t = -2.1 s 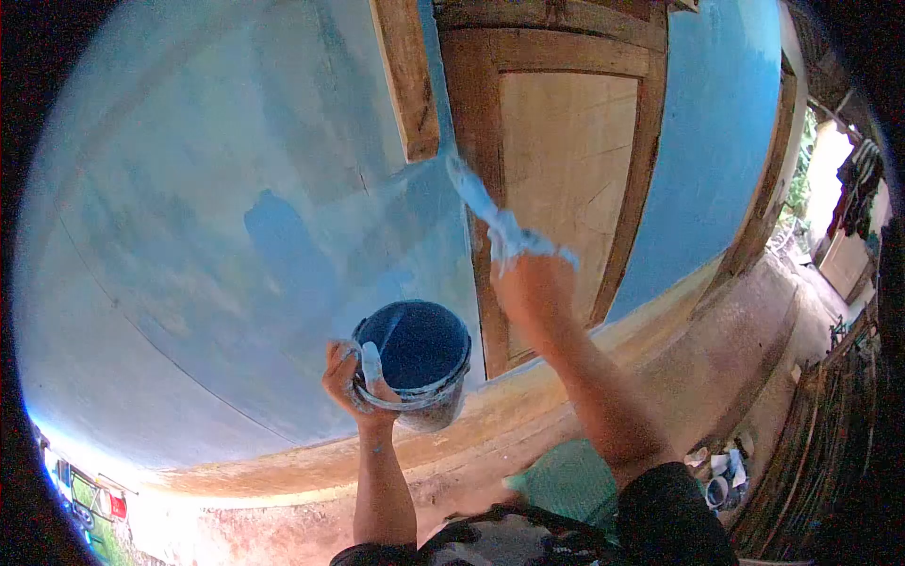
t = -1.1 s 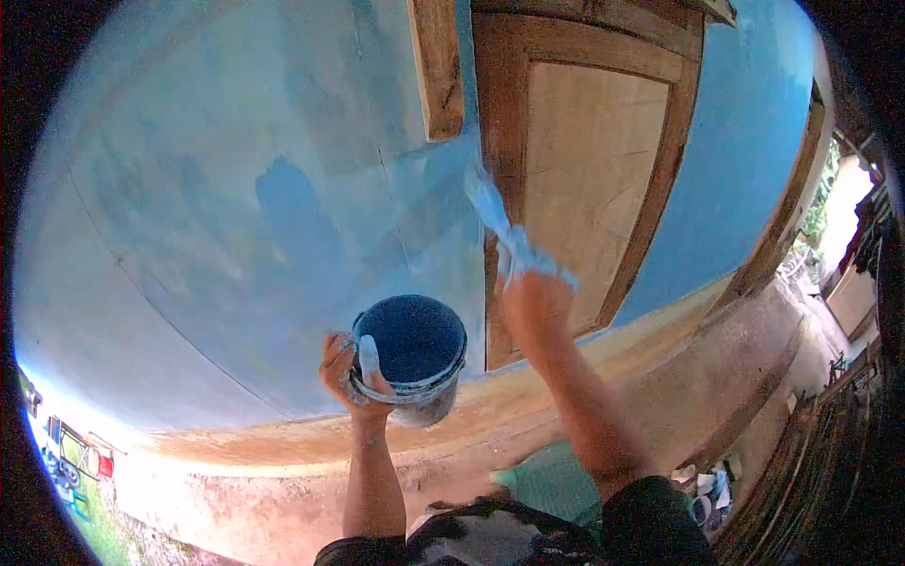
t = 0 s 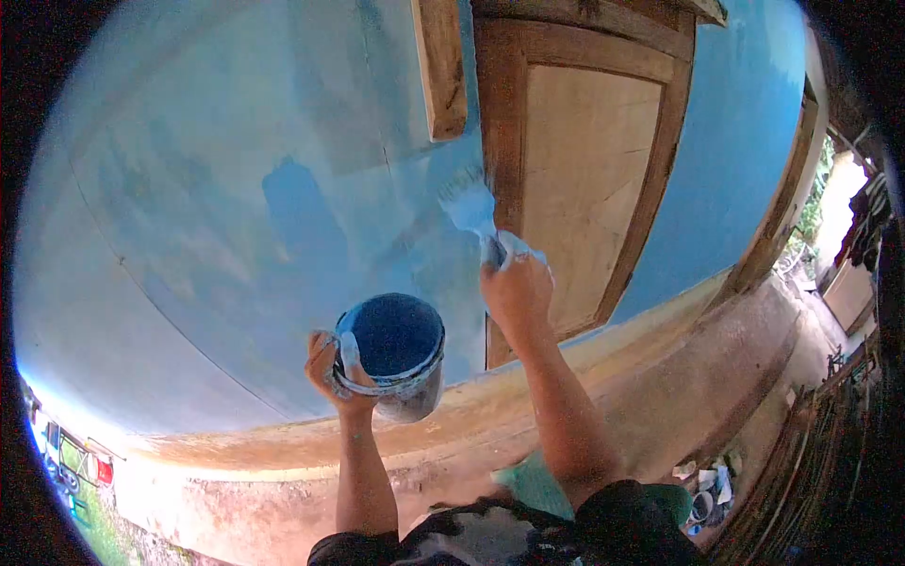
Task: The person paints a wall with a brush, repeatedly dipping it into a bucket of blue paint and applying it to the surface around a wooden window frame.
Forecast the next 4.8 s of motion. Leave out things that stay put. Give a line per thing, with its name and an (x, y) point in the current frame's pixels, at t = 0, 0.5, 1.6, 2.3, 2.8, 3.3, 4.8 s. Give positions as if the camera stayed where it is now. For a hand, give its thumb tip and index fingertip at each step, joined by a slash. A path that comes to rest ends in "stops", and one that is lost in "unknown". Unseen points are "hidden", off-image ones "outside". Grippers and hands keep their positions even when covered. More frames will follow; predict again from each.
small bucket of blue paint: (393, 354) (385, 367) (293, 425) (353, 443) (391, 419) (397, 405) (417, 384)
paintbrush covered in blue paint: (482, 224) (482, 252) (327, 400) (421, 439) (491, 358) (493, 377) (530, 262)
left hand: (348, 348)/(332, 347) (343, 360)/(327, 356) (272, 460)/(278, 442) (322, 433)/(329, 426) (361, 411)/(360, 402) (364, 403)/(358, 384) (387, 385)/(382, 379)
right hand: (489, 253)/(501, 251) (487, 278)/(498, 270) (335, 432)/(339, 426) (448, 467)/(455, 446) (492, 386)/(493, 376) (491, 385)/(500, 390) (501, 277)/(507, 285)

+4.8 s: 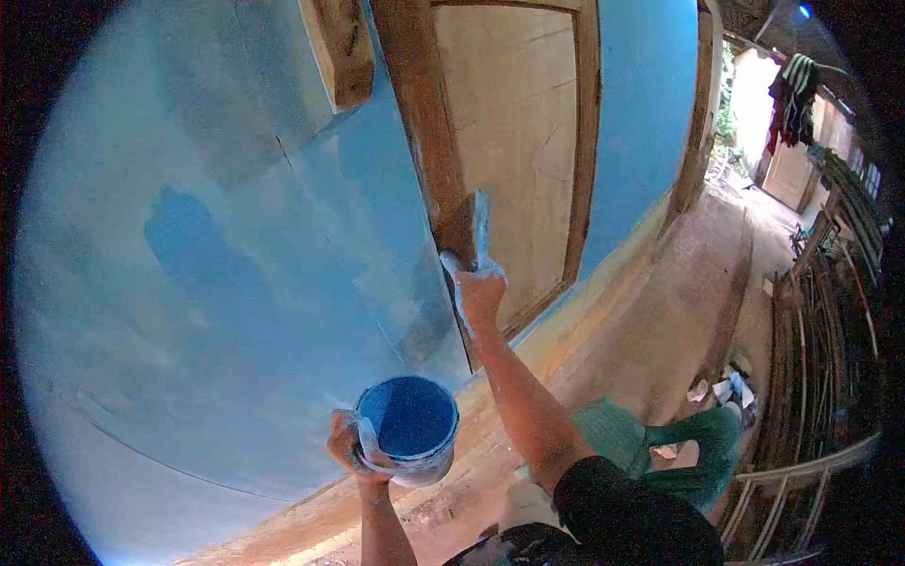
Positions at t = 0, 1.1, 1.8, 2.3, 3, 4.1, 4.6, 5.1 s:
small bucket of blue paint: (407, 426) (387, 448) (363, 471) (363, 469) (375, 458) (320, 543) (367, 530) (393, 494)
paintbrush covered in blue paint: (481, 243) (447, 328) (449, 309) (467, 309) (454, 332) (364, 507) (389, 516) (456, 444)
left hand: (374, 441)/(366, 434) (350, 460)/(344, 453) (321, 480)/(319, 471) (321, 477)/(324, 473) (329, 472)/(333, 462) outside/(307, 555) (286, 510)/(304, 503) (337, 490)/(326, 479)
right hand: (454, 271)/(463, 278) (451, 355)/(461, 346) (454, 336)/(468, 324) (472, 338)/(482, 333) (462, 351)/(468, 339) (381, 531)/(384, 526) (434, 538)/(430, 507) (479, 464)/(483, 449)

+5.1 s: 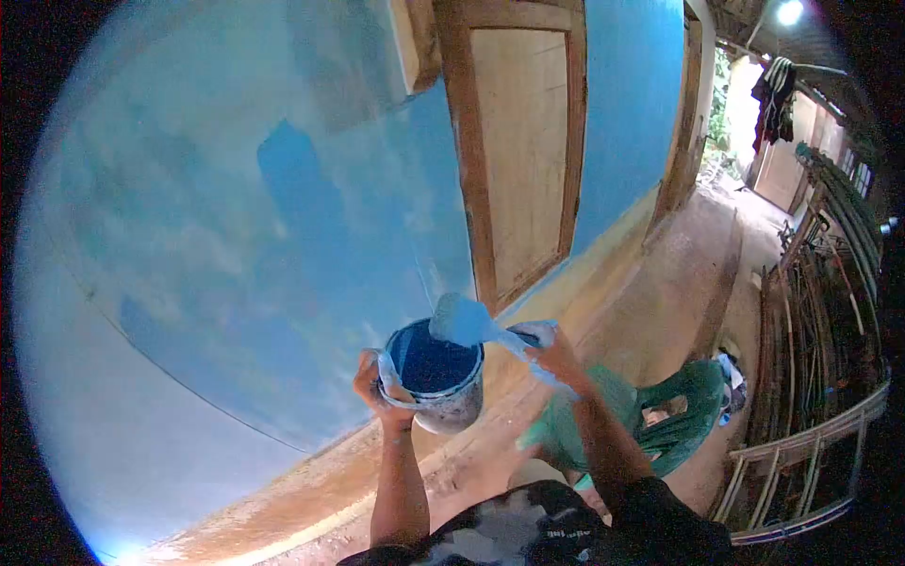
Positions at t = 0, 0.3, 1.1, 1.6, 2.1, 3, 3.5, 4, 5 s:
small bucket of blue paint: (436, 372) (454, 345) (427, 380) (421, 388) (421, 393) (417, 376) (407, 378) (421, 383) (390, 379)
paintbrush covered in blue paint: (488, 330) (501, 315) (479, 323) (482, 335) (477, 269) (484, 328) (480, 304) (479, 285) (409, 386)
left hand: (386, 371)/(375, 362) (403, 351)/(394, 345) (388, 364)/(390, 369) (390, 380)/(387, 386) (384, 389)/(379, 373) (381, 369)/(381, 377) (368, 369)/(363, 362) (396, 374)/(388, 369) (351, 404)/(355, 399)
right hand: (507, 344)/(509, 336) (507, 327)/(503, 336) (485, 332)/(489, 336) (486, 347)/(489, 347) (482, 292)/(489, 282) (489, 338)/(494, 338) (484, 318)/(488, 315) (482, 313)/(490, 298) (432, 391)/(432, 376)

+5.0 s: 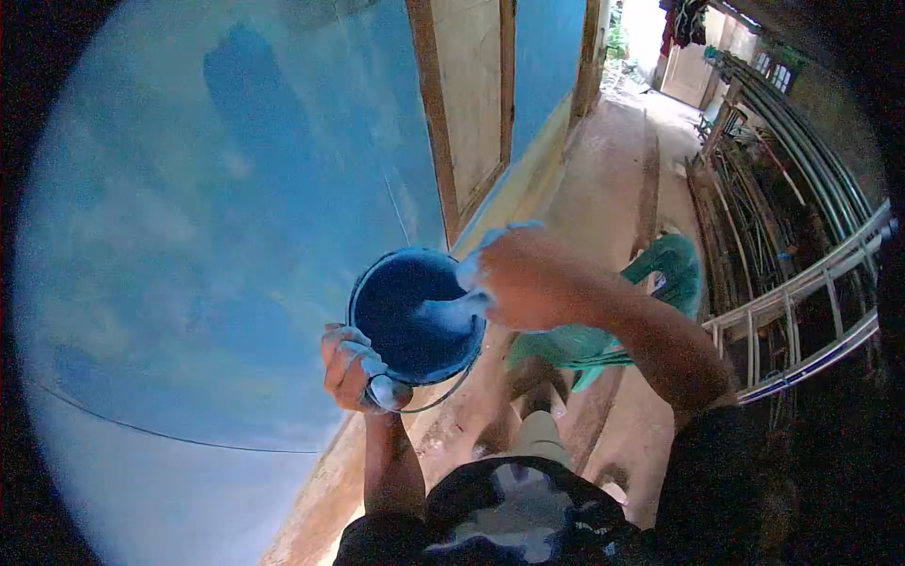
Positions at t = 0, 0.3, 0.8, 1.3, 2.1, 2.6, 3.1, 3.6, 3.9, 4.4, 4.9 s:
small bucket of blue paint: (414, 320) (400, 329) (408, 337) (445, 316) (516, 224) (507, 228) (505, 223) (501, 232) (514, 211) (500, 237) (496, 250)
paintbrush covered in blue paint: (461, 308) (426, 288) (456, 285) (481, 271) (546, 186) (525, 179) (520, 183) (516, 186) (526, 188) (504, 224) (498, 220)
left hand: (383, 367)/(377, 362) (390, 383)/(373, 370) (371, 373)/(368, 365) (399, 316)/(382, 303) (503, 215)/(491, 208) (491, 221)/(482, 213) (488, 219)/(482, 215) (479, 231)/(477, 229) (496, 202)/(494, 206) (482, 226)/(476, 232) (478, 241)/(471, 245)
right hand: (493, 303)/(484, 288) (450, 319)/(449, 309) (493, 297)/(487, 278) (498, 289)/(505, 280) (550, 195)/(548, 198) (530, 186)/(530, 186) (525, 192)/(524, 192) (521, 198)/(520, 196) (533, 196)/(534, 194) (514, 229)/(513, 230) (506, 229)/(504, 228)

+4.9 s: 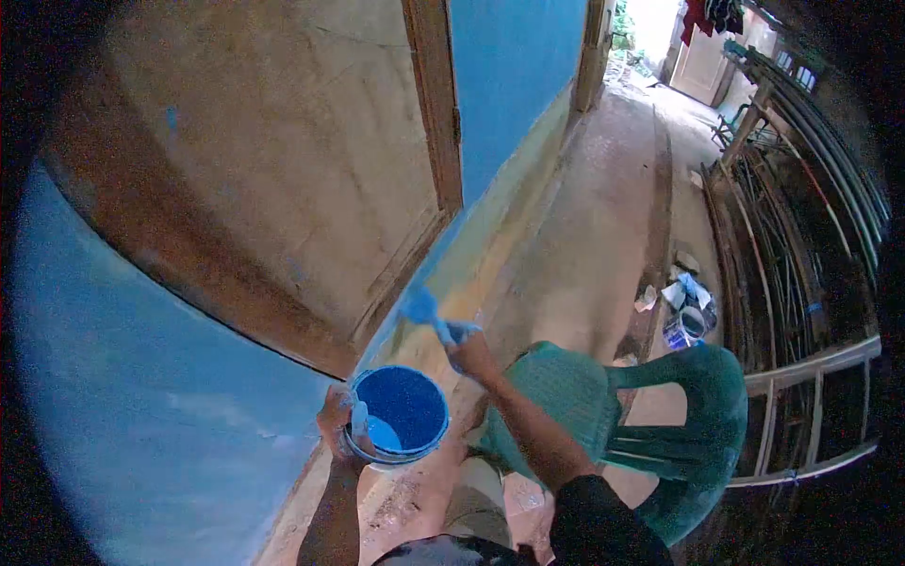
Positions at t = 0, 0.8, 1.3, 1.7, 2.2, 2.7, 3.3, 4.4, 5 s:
small bucket of blue paint: (397, 416) (364, 447) (377, 433) (406, 399) (376, 467) (353, 532) (343, 534) (359, 532) (421, 419)
paintbrush covered in blue paint: (431, 317) (445, 317) (410, 367) (480, 239) (408, 379) (374, 424) (381, 402) (473, 304) (470, 295)
left hand: (364, 405)/(357, 407) (333, 444)/(328, 445) (339, 440)/(338, 424) (376, 394)/(368, 390) (335, 482)/(332, 473) (307, 537)/(313, 528) (301, 533)/(307, 532) (318, 546)/(313, 531) (367, 417)/(349, 389)
right hand: (441, 336)/(441, 329) (448, 333)/(453, 329) (427, 374)/(425, 368) (483, 252)/(487, 251) (419, 393)/(420, 381) (382, 436)/(386, 429) (389, 420)/(394, 413) (471, 321)/(468, 320) (486, 315)/(481, 312)

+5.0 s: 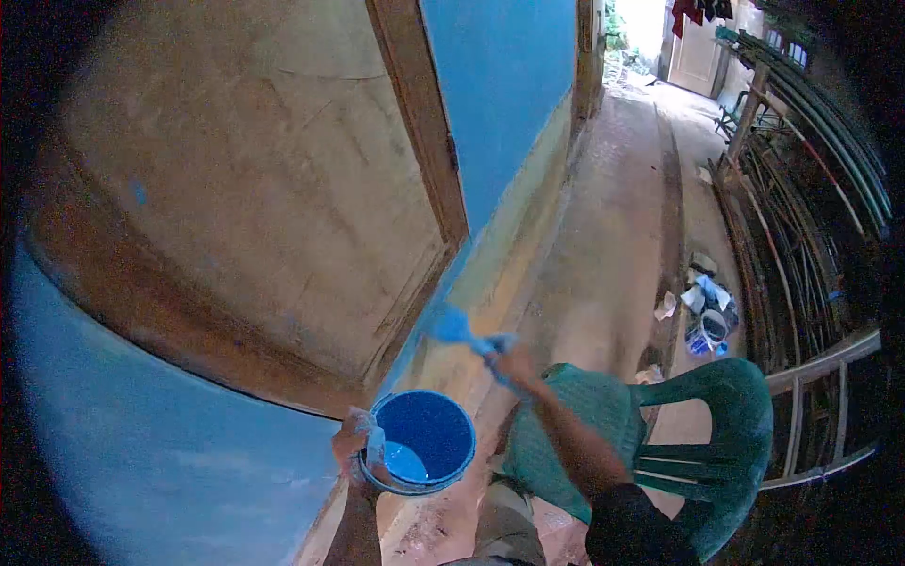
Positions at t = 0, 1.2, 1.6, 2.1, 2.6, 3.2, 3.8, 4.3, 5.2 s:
small bucket of blue paint: (421, 441) (344, 550) outside outside outside hidden outside outside outside
paintbrush covered in blue paint: (468, 337) (384, 462) (410, 393) (337, 533) outside outside outside outside (359, 454)
left hand: (379, 441)/(367, 420) outside/(308, 552) outside outside unknown
right hand: (482, 352)/(479, 350) (396, 470)/(398, 460) (414, 409)/(416, 407) (359, 550)/(356, 532) outside outside outside outside (368, 469)/(365, 470)

